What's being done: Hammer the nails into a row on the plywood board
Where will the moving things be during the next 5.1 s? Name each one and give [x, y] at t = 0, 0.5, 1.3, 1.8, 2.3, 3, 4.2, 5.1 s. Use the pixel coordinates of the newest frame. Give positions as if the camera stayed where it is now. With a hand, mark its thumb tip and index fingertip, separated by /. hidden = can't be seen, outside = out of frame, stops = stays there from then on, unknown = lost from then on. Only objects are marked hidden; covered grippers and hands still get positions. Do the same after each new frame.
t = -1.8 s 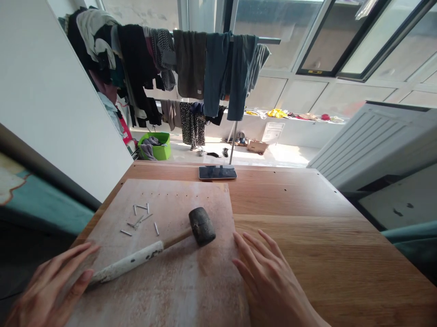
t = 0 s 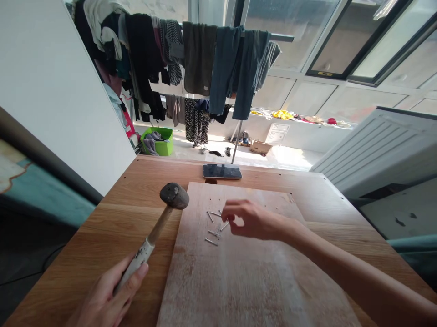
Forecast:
rubber mallet with white-wrapped handle: [150, 242] [164, 235] [185, 226] [179, 227] [183, 227] [194, 225] [177, 223] [198, 219]
steel nail: [225, 219] [208, 199] hidden hidden hidden hidden [209, 197] [209, 197]
steel nail: [221, 213] hidden hidden [223, 205] [219, 198] hidden [220, 197] [220, 197]
steel nail: [215, 214] [215, 214] [215, 214] [215, 214] [215, 214] [215, 214] [229, 193] [229, 199]
right hand: [232, 223]/[227, 226] [213, 198]/[211, 198] [220, 202]/[215, 189] [229, 208]/[224, 207] [222, 201]/[220, 200] [227, 202]/[226, 194] [232, 197]/[230, 197] [234, 219]/[229, 220]

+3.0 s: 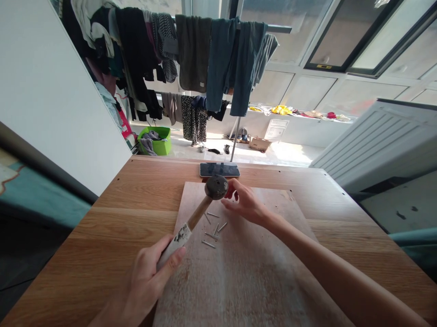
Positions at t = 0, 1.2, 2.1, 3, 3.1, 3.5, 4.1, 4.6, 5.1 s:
rubber mallet with white-wrapped handle: [188, 228] [170, 227] [190, 222] [198, 221] [200, 221] [211, 222] [185, 223] [188, 222] [209, 220]
steel nail: [213, 215] [226, 193] [226, 199] stops
steel nail: [216, 229] [216, 229] [216, 229] [234, 198] stops
steel nail: [223, 227] [223, 227] [223, 227] [223, 227] [223, 227] [223, 227] [238, 208] [248, 196] [245, 199]
left hand: [188, 246]/[183, 257] [167, 246]/[164, 262] [190, 244]/[183, 253] [198, 244]/[191, 249] [199, 246]/[191, 245] [209, 244]/[200, 244] [184, 243]/[177, 259] [186, 243]/[178, 261] [208, 240]/[197, 256]
right hand: [224, 202]/[223, 194] [230, 197]/[227, 197] [232, 220]/[227, 221] [238, 200]/[236, 199] [239, 201]/[236, 198] [238, 202]/[236, 190] [218, 232]/[215, 235] [251, 198]/[249, 199] [249, 202]/[245, 194]

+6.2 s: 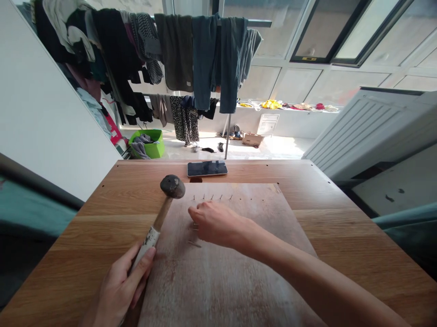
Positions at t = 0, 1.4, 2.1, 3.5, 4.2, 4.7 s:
rubber mallet with white-wrapped handle: [155, 231] [189, 226] [155, 237] [228, 216] [200, 218] [168, 216]
steel nail: [190, 214] [242, 196] stops
steel nail: [195, 228] [195, 228] [244, 209] hidden [255, 197] [255, 197]
left hand: [155, 248]/[150, 266] [189, 248]/[181, 257] [152, 256]/[147, 268] [228, 233]/[218, 246] [201, 235]/[191, 249] [172, 235]/[159, 253]
right hand: [204, 224]/[198, 224] [252, 213]/[244, 210] [253, 218]/[243, 215] [252, 198]/[253, 191] [258, 200]/[260, 186] [204, 247]/[196, 246]

